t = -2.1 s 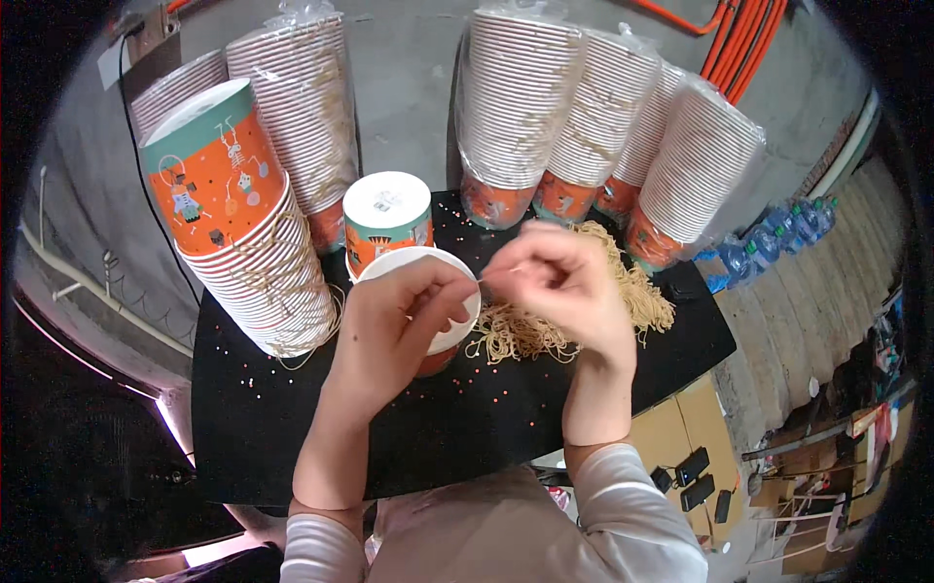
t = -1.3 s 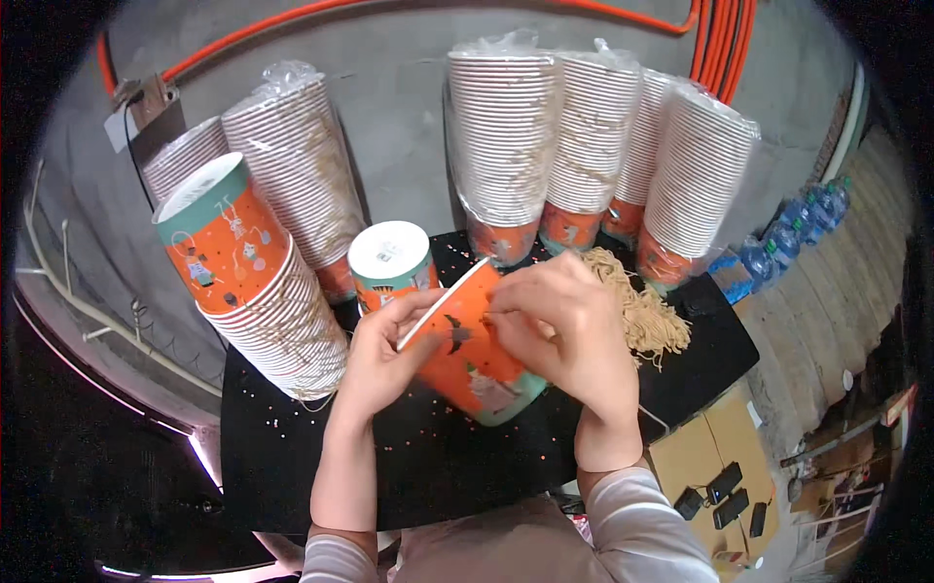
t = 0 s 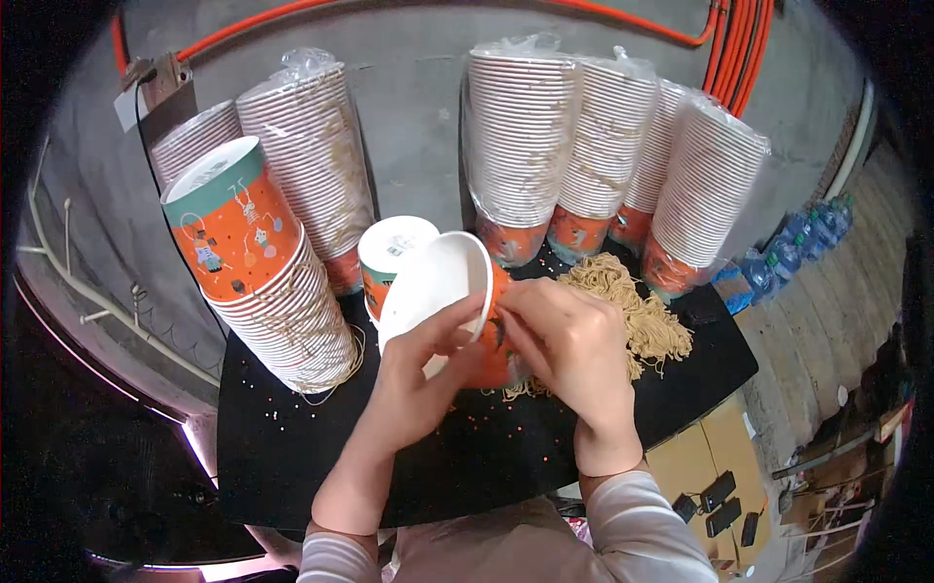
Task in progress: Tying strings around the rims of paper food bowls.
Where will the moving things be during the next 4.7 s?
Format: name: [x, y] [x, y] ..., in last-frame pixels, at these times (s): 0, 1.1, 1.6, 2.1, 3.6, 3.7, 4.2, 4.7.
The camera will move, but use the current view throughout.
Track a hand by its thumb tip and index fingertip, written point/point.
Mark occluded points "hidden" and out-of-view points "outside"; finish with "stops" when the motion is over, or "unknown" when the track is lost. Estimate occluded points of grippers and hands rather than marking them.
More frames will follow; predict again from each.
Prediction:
orange and teal paper bowl: [450, 309] [455, 380] [454, 375] [462, 383] [450, 404] [450, 404] [445, 407] [447, 393]
piece of tan string: hidden [442, 305] [456, 312] [456, 296] [441, 320] [440, 320] [429, 322] [449, 319]
left hand: [474, 342]/[478, 296] [435, 304]/[434, 293] [451, 307]/[450, 292] [457, 320]/[457, 283] [456, 340]/[463, 339] [453, 342]/[461, 340] [434, 335]/[441, 335] [438, 313]/[445, 320]
right hand: [513, 319]/[518, 310] [460, 314]/[455, 299] [470, 330]/[466, 312] [469, 330]/[463, 317] [465, 329]/[441, 308] [461, 328]/[440, 307] [443, 328]/[440, 315] [462, 314]/[467, 301]

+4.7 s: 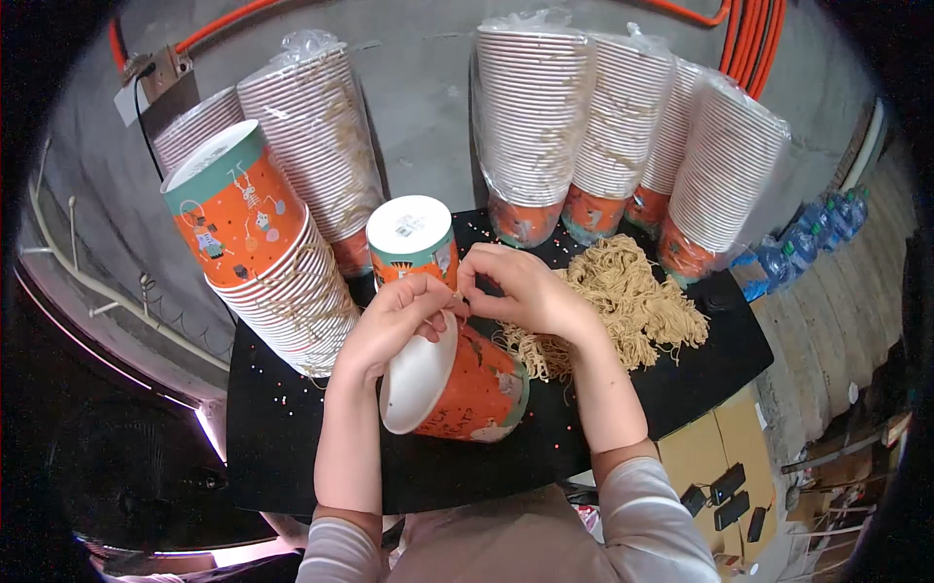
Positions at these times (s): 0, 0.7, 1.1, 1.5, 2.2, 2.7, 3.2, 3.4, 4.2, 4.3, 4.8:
orange and teal paper bowl: [455, 379] [460, 359] [455, 372] [446, 360] [448, 360] [457, 378] [463, 381] [472, 384] [490, 379] [489, 377] [479, 375]
piece of tan string: [458, 302] [459, 293] [453, 287] [458, 292] [448, 284] [450, 283] [456, 296] [452, 297] [473, 304] [473, 306] [462, 303]
left hand: [446, 296]/[454, 303] [445, 309]/[450, 300] [440, 292]/[446, 294] [445, 301]/[448, 296] [441, 288]/[450, 294] [444, 305]/[455, 297] [449, 304]/[450, 294] [448, 296]/[431, 291] [465, 311]/[463, 288] [463, 308]/[462, 290] [455, 307]/[452, 299]
right hand: [471, 296]/[476, 282] [469, 285]/[472, 277] [463, 294]/[462, 280] [474, 297]/[452, 277] [466, 285]/[453, 268] [464, 287]/[457, 275] [473, 294]/[466, 281] [459, 302]/[454, 289] [474, 304]/[479, 286] stops

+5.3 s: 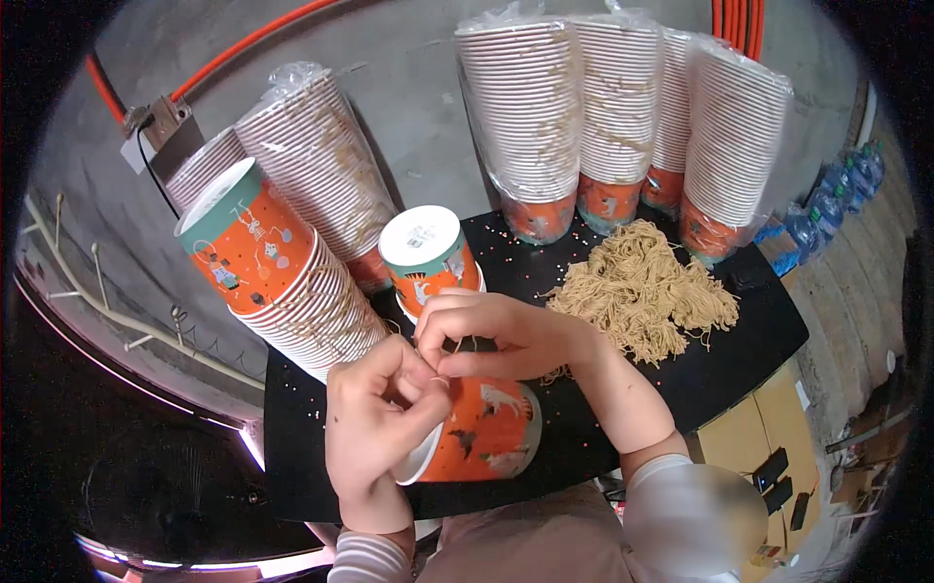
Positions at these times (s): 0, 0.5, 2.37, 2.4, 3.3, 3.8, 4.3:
orange and teal paper bowl: [473, 431] [513, 388] [475, 389] [474, 389] stops
piece of tan string: [439, 376] hidden [448, 308] [448, 309] [448, 332] stops
left hand: [435, 378]/[425, 384] [480, 296]/[469, 302] [436, 299]/[451, 309] [434, 298]/[450, 308] [438, 328]/[447, 324] [437, 337]/[445, 328] [442, 329]/[447, 324]
right hand: [447, 373]/[440, 363] [485, 289]/[486, 281] [454, 319]/[460, 302] [455, 319]/[461, 303] [454, 330]/[454, 320] stops

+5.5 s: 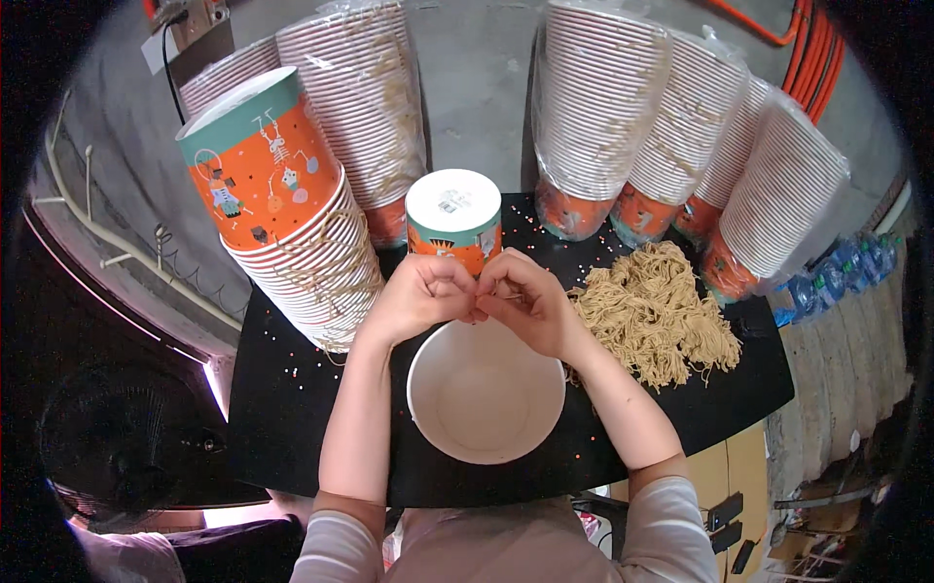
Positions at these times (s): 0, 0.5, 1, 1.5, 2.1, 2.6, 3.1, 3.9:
piece of tan string: [476, 308] [473, 299] [475, 300] [490, 288] [483, 295] stops
left hand: [468, 302]/[474, 297] [452, 285]/[463, 281] [453, 289]/[463, 282] [468, 284]/[474, 279] [472, 286]/[476, 268] [473, 300]/[467, 260] [474, 301]/[466, 263] [467, 306]/[466, 270]
right hand: [482, 303]/[484, 295] [490, 298]/[487, 284] [491, 302]/[488, 291] [492, 295]/[496, 270] [495, 299]/[492, 279] [496, 304]/[488, 286] [495, 307]/[489, 291] [505, 307]/[504, 294]

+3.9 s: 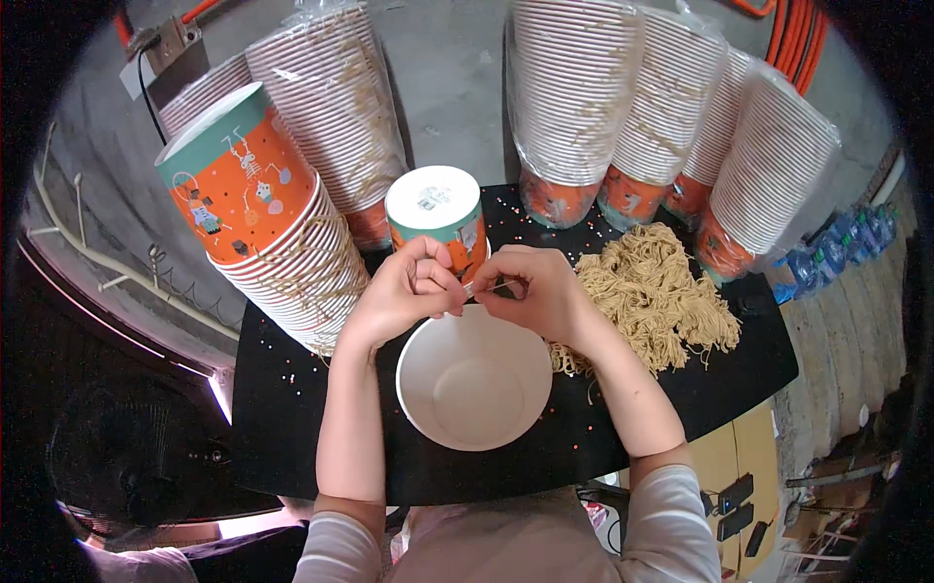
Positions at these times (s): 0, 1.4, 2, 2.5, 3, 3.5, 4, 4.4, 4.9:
orange and teal paper bowl: [473, 377] [474, 373] [474, 375] [474, 373] [476, 375] [479, 377] [485, 368] [501, 350] [501, 350]
piece of tan string: [470, 291] [480, 288] [483, 271] [507, 264] [513, 265] [516, 269] [523, 282] [545, 285] [587, 268]
left hand: [451, 302]/[447, 265] [461, 303]/[459, 281] [482, 297]/[487, 289] [463, 306]/[460, 298] [462, 313]/[459, 304] [470, 314]/[466, 307] [471, 303]/[467, 296] [492, 312]/[487, 275] [515, 333]/[510, 275]
right hand: [488, 301]/[486, 287] [500, 273]/[503, 266] [496, 273]/[495, 250] [546, 229]/[551, 219] [554, 225]/[564, 217] [558, 229]/[569, 218] [584, 264]/[584, 233] [566, 314]/[568, 274] [640, 270]/[624, 230]

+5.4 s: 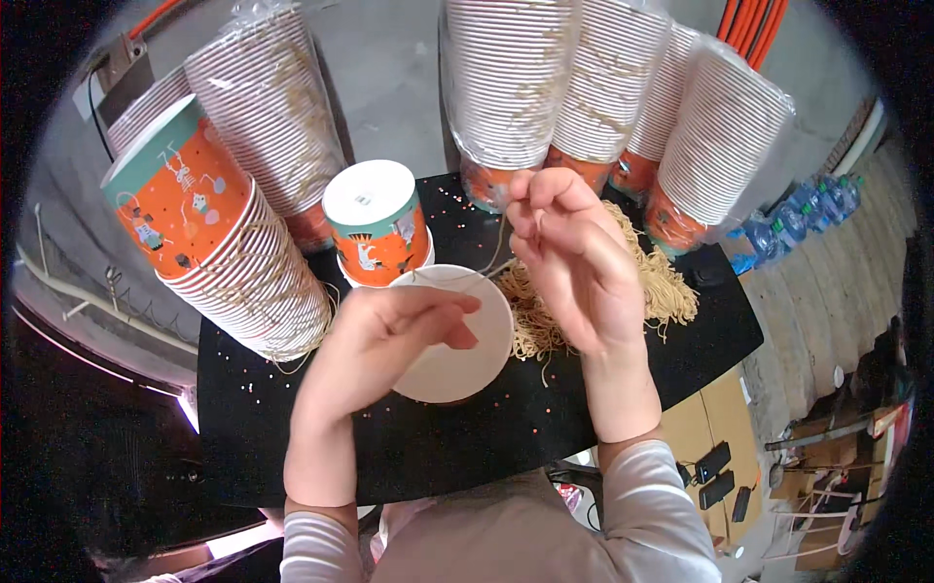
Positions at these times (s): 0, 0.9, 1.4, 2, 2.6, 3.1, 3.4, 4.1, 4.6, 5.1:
orange and teal paper bowl: [445, 338] [445, 338] [445, 338] [445, 338] [437, 335] [434, 322] [435, 323] [436, 326] [435, 321] [461, 322]
piece of tan string: [493, 259] [447, 301] [463, 320] [452, 279] [468, 317] [516, 268] [500, 249] [520, 255] [476, 285] [490, 239]
left hand: [453, 316]/[469, 314] [415, 300]/[428, 311] [414, 296]/[427, 301] [434, 289]/[436, 285] [415, 274]/[408, 264] [401, 262]/[397, 252] [397, 258]/[393, 255] [397, 261]/[389, 265] [470, 391]/[480, 346] [448, 329]/[438, 276]
right hand: [542, 222]/[531, 192] [437, 322]/[430, 286] [483, 297]/[480, 286] [466, 287]/[461, 268] [510, 259]/[509, 245] [622, 208]/[631, 200] [654, 237]/[664, 230] [697, 241]/[701, 228] [555, 290]/[553, 267] [502, 309]/[496, 289]

